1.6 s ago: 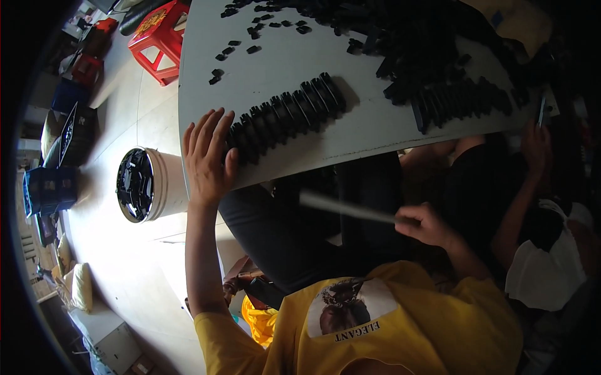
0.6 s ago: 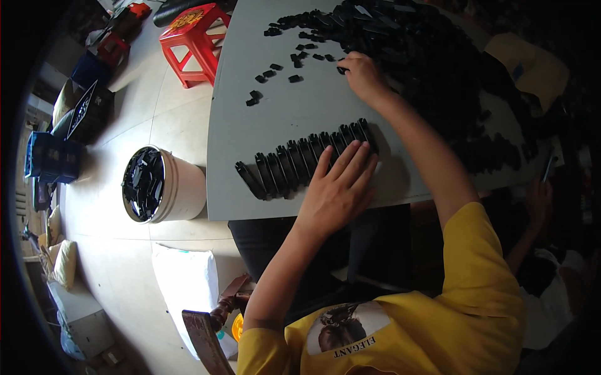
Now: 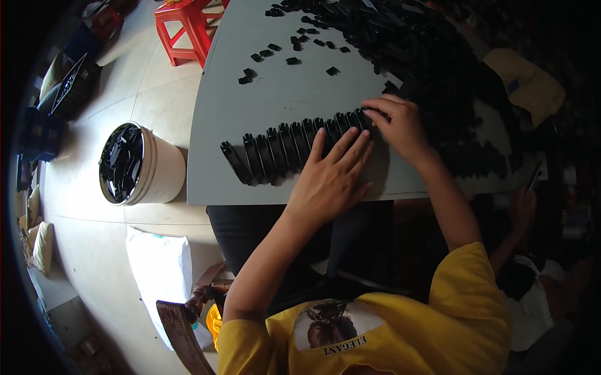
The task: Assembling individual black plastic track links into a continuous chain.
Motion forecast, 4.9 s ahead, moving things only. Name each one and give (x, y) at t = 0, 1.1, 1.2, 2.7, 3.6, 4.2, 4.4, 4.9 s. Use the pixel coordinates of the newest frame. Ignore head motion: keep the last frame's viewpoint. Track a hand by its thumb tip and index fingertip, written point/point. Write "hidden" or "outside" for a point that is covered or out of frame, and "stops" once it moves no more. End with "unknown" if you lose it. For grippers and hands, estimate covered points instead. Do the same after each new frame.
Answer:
small black plastic clip: (332, 71) (332, 72) (332, 72) (350, 115) (342, 115) (340, 115) (340, 117) hidden
small black plastic clip: (293, 61) (293, 61) (293, 61) (293, 61) (293, 61) (293, 61) (293, 61) (308, 60)
left hand: (367, 182)/(372, 142) (362, 180)/(367, 146) (362, 179)/(367, 147) (359, 178)/(363, 147) (351, 171)/(353, 152) (354, 172)/(354, 153) (348, 172)/(348, 153) (284, 173)/(268, 140)
right hand: (370, 112)/(365, 102) (340, 71)/(330, 64) (340, 72)/(331, 64) (368, 119)/(356, 115) (356, 119)/(349, 110) (356, 124)/(352, 119) (356, 120)/(347, 114) (313, 60)/(307, 54)

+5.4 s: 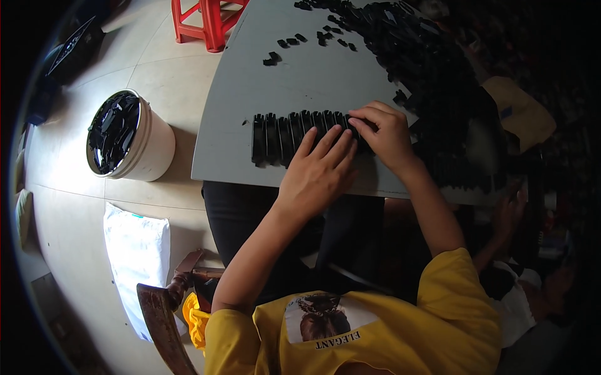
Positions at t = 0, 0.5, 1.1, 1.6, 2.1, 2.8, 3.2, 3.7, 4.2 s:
small black plastic clip: (352, 47) (352, 47) (352, 47) (353, 89) (345, 112) hidden hidden hidden hidden
small black plastic clip: (343, 43) (343, 43) (343, 43) (343, 43) (343, 43) (343, 43) (347, 81) (328, 112) (327, 113)
left hand: (350, 171)/(354, 142) (350, 170)/(352, 142) (344, 170)/(351, 142) (341, 167)/(347, 142) (343, 164)/(344, 144) (339, 165)/(345, 145) (338, 165)/(338, 145) stops
right hand: (355, 121)/(355, 114) (362, 132)/(351, 125) (356, 55)/(351, 43) (356, 90)/(355, 87) (349, 116)/(349, 111) (347, 46)/(344, 41) (350, 83)/(347, 79) (338, 117)/(332, 110) (340, 122)/(336, 120)

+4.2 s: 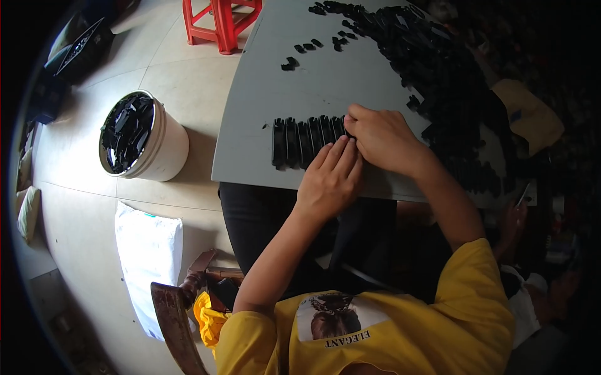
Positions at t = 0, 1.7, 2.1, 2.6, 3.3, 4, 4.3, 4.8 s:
row of black plastic track links: (331, 140) (338, 133) (329, 138) (335, 138) (340, 138) (333, 129) (333, 129) (365, 138)
small black plastic clip: (300, 49) (300, 49) (300, 49) (300, 49) (334, 117) hidden hidden hidden
left hand: (357, 169)/(356, 151) (317, 155)/(323, 132) (319, 159)/(330, 135) (324, 162)/(340, 136) (330, 162)/(342, 137) (305, 153)/(309, 133) (302, 151)/(312, 125) (351, 152)/(356, 118)
right hand: (356, 127)/(353, 125) (322, 138)/(322, 132) (347, 115)/(336, 108) (315, 51)/(307, 42) (342, 121)/(338, 114) (299, 127)/(299, 125) (376, 157)/(374, 154) (424, 225)/(427, 220)

